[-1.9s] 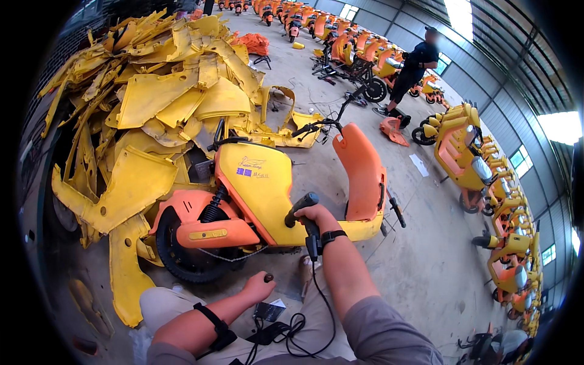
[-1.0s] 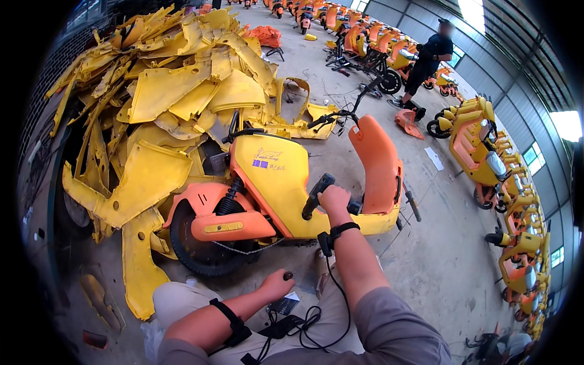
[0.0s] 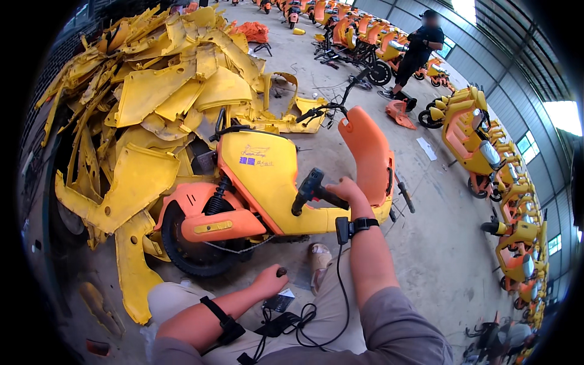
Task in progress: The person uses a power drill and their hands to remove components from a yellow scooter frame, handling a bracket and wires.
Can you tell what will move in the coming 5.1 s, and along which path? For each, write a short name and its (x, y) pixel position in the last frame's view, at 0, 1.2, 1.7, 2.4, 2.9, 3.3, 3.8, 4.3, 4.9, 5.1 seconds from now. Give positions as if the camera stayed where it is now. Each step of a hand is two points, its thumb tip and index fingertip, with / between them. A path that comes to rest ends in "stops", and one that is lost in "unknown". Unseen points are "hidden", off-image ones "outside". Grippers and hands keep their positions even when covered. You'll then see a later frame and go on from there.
dark-handled screwdriver-like tool: (281, 272) (284, 279) (271, 259) (244, 217) (222, 222) (247, 217) (241, 221) (291, 225) (302, 273) (303, 267)
left hand: (286, 278)/(281, 274) (287, 285)/(283, 280) (269, 267)/(263, 260) (254, 217)/(245, 215) (226, 214)/(232, 217) (249, 211)/(254, 210) (250, 214)/(254, 215) (270, 221)/(264, 223) (287, 252)/(278, 236) (287, 252)/(281, 235)
right hand: (326, 188)/(340, 183) (306, 189)/(324, 171) (271, 178)/(274, 178) (264, 222)/(264, 224) (265, 244)/(268, 240) (263, 244)/(265, 231) (261, 242)/(262, 240) (282, 240)/(285, 239) (281, 261)/(284, 262) (277, 260)/(281, 260)

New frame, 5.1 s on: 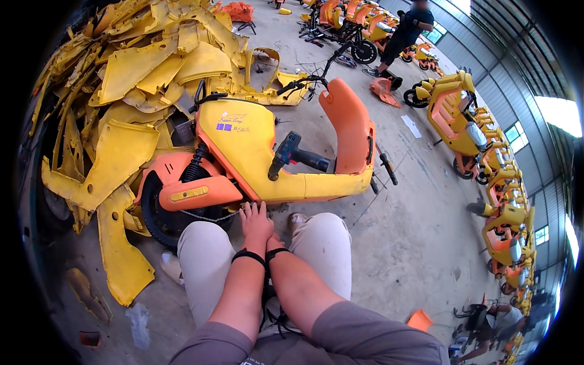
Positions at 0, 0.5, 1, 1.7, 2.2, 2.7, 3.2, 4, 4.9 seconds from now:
dark-handled screwdriver-like tool: (284, 236) (284, 218) (300, 218) (320, 201) (337, 188) (351, 164) (286, 154) hidden (250, 233)
left hand: (267, 219)/(261, 202) (277, 229)/(270, 221) (276, 207)/(274, 210) (246, 184)/(250, 194) (243, 184)/(249, 193) (232, 156)/(239, 167) (247, 183)/(251, 174) (256, 234)/(256, 220) (250, 239)/(243, 234)
right hand: (258, 229)/(262, 230) (257, 224)/(261, 224) (266, 223)/(270, 222) (295, 209)/(299, 208) (311, 182)/(317, 184) (355, 158)/(342, 149) (265, 161)/(263, 162) (246, 223)/(246, 221) (264, 239)/(263, 238)

